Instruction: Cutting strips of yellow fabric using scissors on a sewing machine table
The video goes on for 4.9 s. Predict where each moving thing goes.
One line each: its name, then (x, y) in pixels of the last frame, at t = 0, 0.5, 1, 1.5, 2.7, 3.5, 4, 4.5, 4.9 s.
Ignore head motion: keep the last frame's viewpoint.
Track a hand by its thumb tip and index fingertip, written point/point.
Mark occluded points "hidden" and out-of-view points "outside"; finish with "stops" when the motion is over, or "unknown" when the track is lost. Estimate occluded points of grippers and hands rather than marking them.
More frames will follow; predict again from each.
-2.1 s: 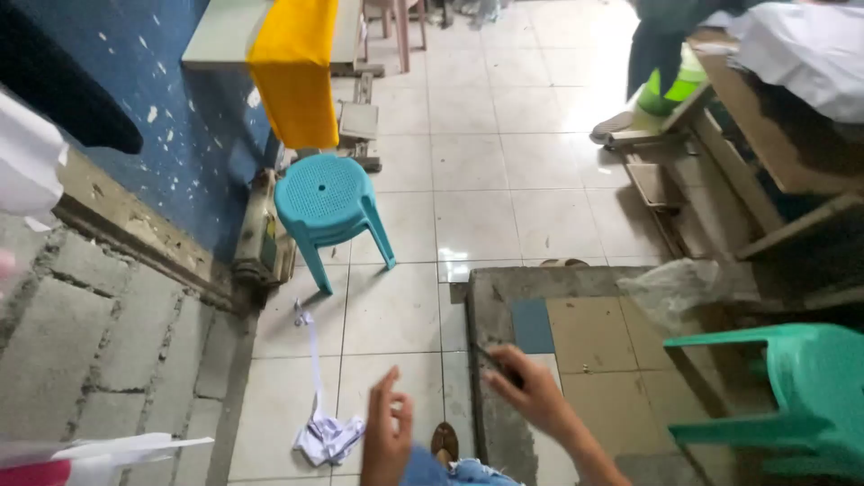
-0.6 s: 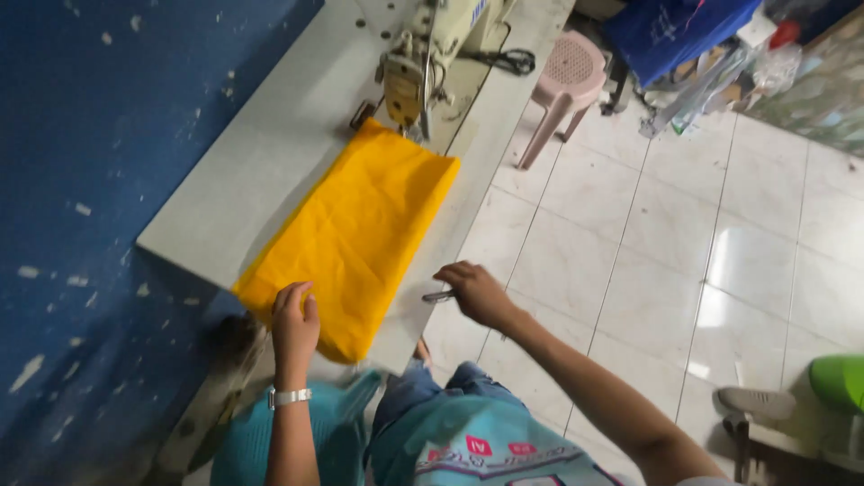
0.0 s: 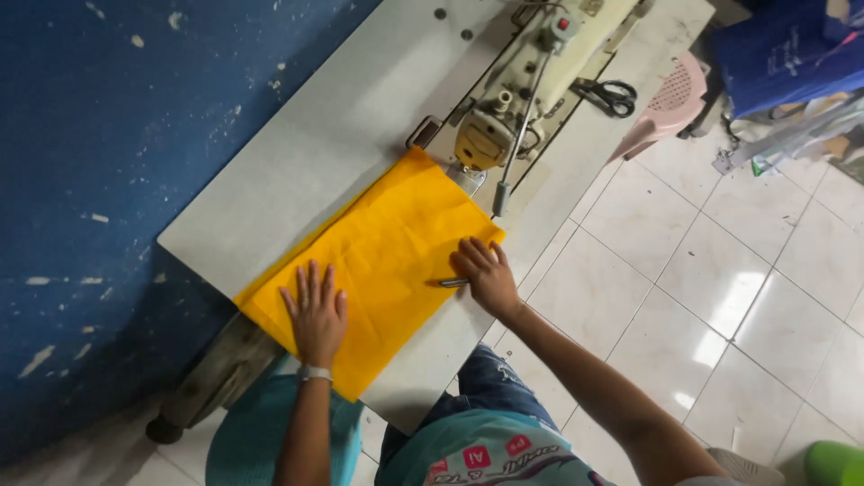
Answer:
folded yellow fabric: (371, 267) (358, 247) (357, 234) (356, 241) (383, 269) (382, 311) (378, 321) (366, 322) (367, 322)
small metal thread snips: (452, 282) (437, 309) (446, 314) (471, 298) (496, 309) (466, 374) (473, 380) (469, 378) (490, 341)
left hand: (342, 291)/(332, 266) (375, 261)/(379, 239) (406, 204)/(402, 182) (401, 196)/(398, 174) (421, 221)/(409, 196) (405, 258)/(395, 234) (397, 270)/(384, 246) (388, 269)/(375, 244) (387, 268)/(374, 244)
right hand: (467, 267)/(451, 254) (447, 292)/(431, 280) (453, 296)/(435, 280) (479, 296)/(471, 290) (504, 285)/(485, 282) (464, 355)/(457, 329) (463, 363)/(450, 339) (467, 360)/(443, 347) (493, 315)/(455, 325)

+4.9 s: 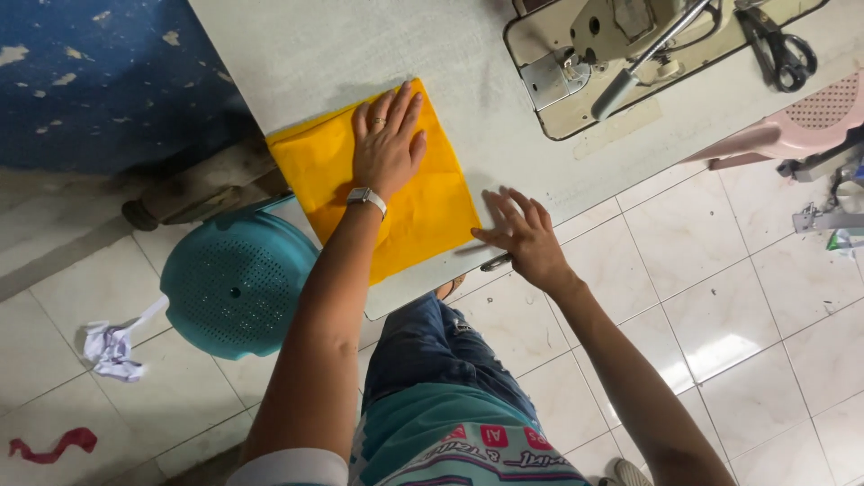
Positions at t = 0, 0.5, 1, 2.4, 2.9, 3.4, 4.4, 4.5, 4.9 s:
folded yellow fabric: (374, 182) (374, 182) (374, 182) (374, 182) (374, 182) (374, 182) (384, 172) stops
small metal thread snips: (497, 262) (511, 264) (435, 311) (457, 315) (431, 300) (435, 294) (454, 268) (486, 252) (631, 105)
left hand: (422, 131)/(420, 94) (422, 131)/(420, 94) (422, 129)/(420, 93) (422, 128)/(418, 93) (422, 128)/(420, 93) (427, 124)/(424, 87) (427, 150)/(417, 112) (429, 147)/(418, 110) (462, 137)/(449, 98)
right hand: (512, 238)/(469, 227) (513, 235)/(489, 217) (440, 290)/(426, 255) (462, 287)/(451, 263) (429, 277)/(434, 241) (435, 272)/(437, 237) (459, 257)/(454, 232) (487, 245)/(488, 219) (620, 109)/(638, 90)

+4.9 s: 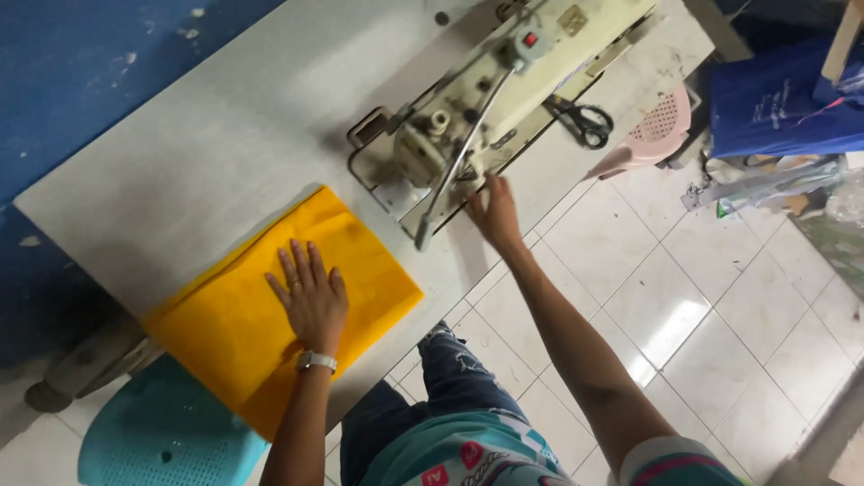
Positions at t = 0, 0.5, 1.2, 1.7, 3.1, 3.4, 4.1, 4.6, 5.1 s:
large black scissors: (574, 117) (576, 115) (577, 162) (444, 410) (417, 362) (421, 355) (451, 394) (432, 378) (430, 377)
left hand: (333, 270)/(311, 241) (339, 265)/(315, 237) (335, 271)/(312, 243) (330, 284)/(312, 255) (327, 250)/(309, 229) (331, 265)/(316, 236) (333, 267)/(316, 239) (338, 267)/(318, 239) (349, 271)/(327, 253)
right hand: (473, 196)/(482, 176) (593, 133)/(591, 118) (578, 207)/(592, 197) (446, 420)/(448, 427) (416, 383)/(430, 391) (417, 381)/(434, 386) (453, 419)/(465, 421) (434, 403)/(448, 401) (431, 401)/(446, 402)

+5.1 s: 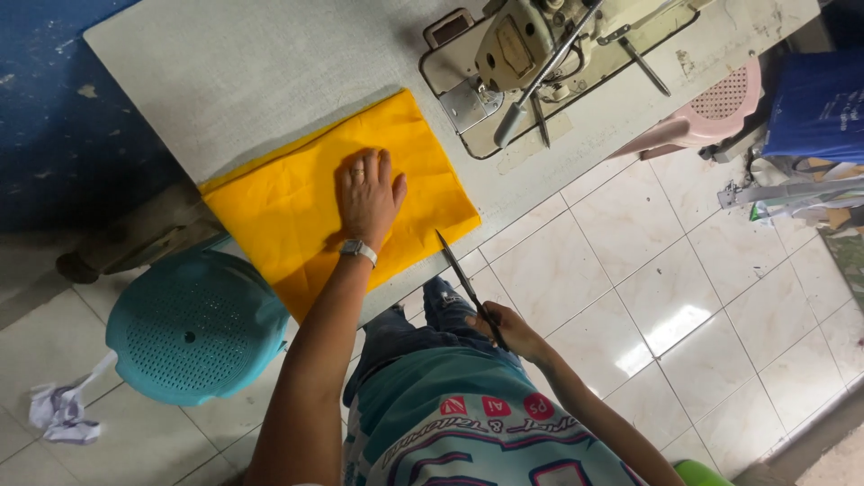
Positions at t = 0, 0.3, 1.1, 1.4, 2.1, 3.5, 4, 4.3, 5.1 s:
large black scissors: (471, 292) (471, 293) (468, 291) (469, 291) (466, 286) (466, 284) (463, 279) (460, 279) (457, 271)
left hand: (405, 177)/(386, 155) (409, 199)/(392, 162) (407, 201)/(390, 165) (407, 201)/(388, 163) (407, 202)/(388, 164) (406, 202)/(388, 164) (406, 201)/(388, 164) (398, 199)/(388, 165) (397, 199)/(387, 164)
right hand: (463, 319)/(475, 325) (463, 318)/(476, 323) (460, 319)/(471, 326) (463, 322)/(473, 325) (460, 318)/(471, 320) (462, 317)/(471, 321) (456, 311)/(466, 315) (453, 312)/(462, 315) (454, 303)/(462, 308)

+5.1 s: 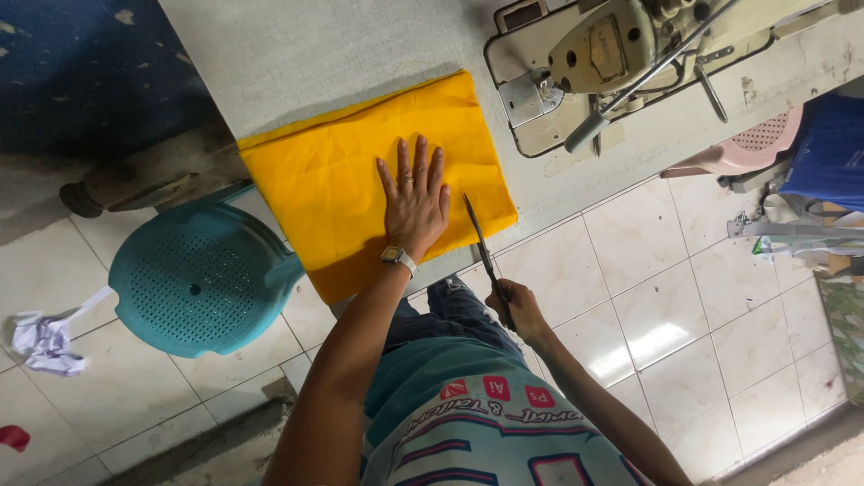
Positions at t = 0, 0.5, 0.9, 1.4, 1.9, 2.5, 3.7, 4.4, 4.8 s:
large black scissors: (489, 265) (485, 256) (482, 245) (482, 244) (480, 242) (477, 233) (474, 226) (465, 207) (470, 206)
right hand: (480, 297)/(488, 302) (476, 289)/(485, 295) (467, 276)/(480, 281) (469, 277)/(478, 282) (470, 275)/(479, 284) (463, 260)/(473, 269) (467, 250)/(474, 263) (454, 233)/(459, 244) (457, 232)/(463, 243)

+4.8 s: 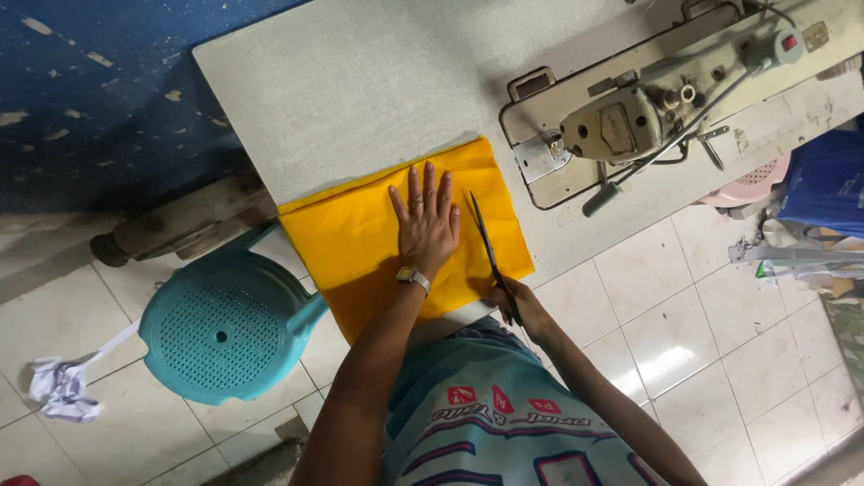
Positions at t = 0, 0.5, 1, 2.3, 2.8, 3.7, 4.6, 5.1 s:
large black scissors: (494, 262) (493, 261) (489, 251) (482, 237) (483, 236) (478, 225) (479, 221) (475, 210)
right hand: (484, 287)/(488, 295) (488, 283)/(493, 299) (481, 270)/(488, 287) (473, 259)/(477, 268) (475, 256)/(481, 267) (465, 243)/(474, 253) (469, 240)/(482, 254) (463, 228)/(475, 244)

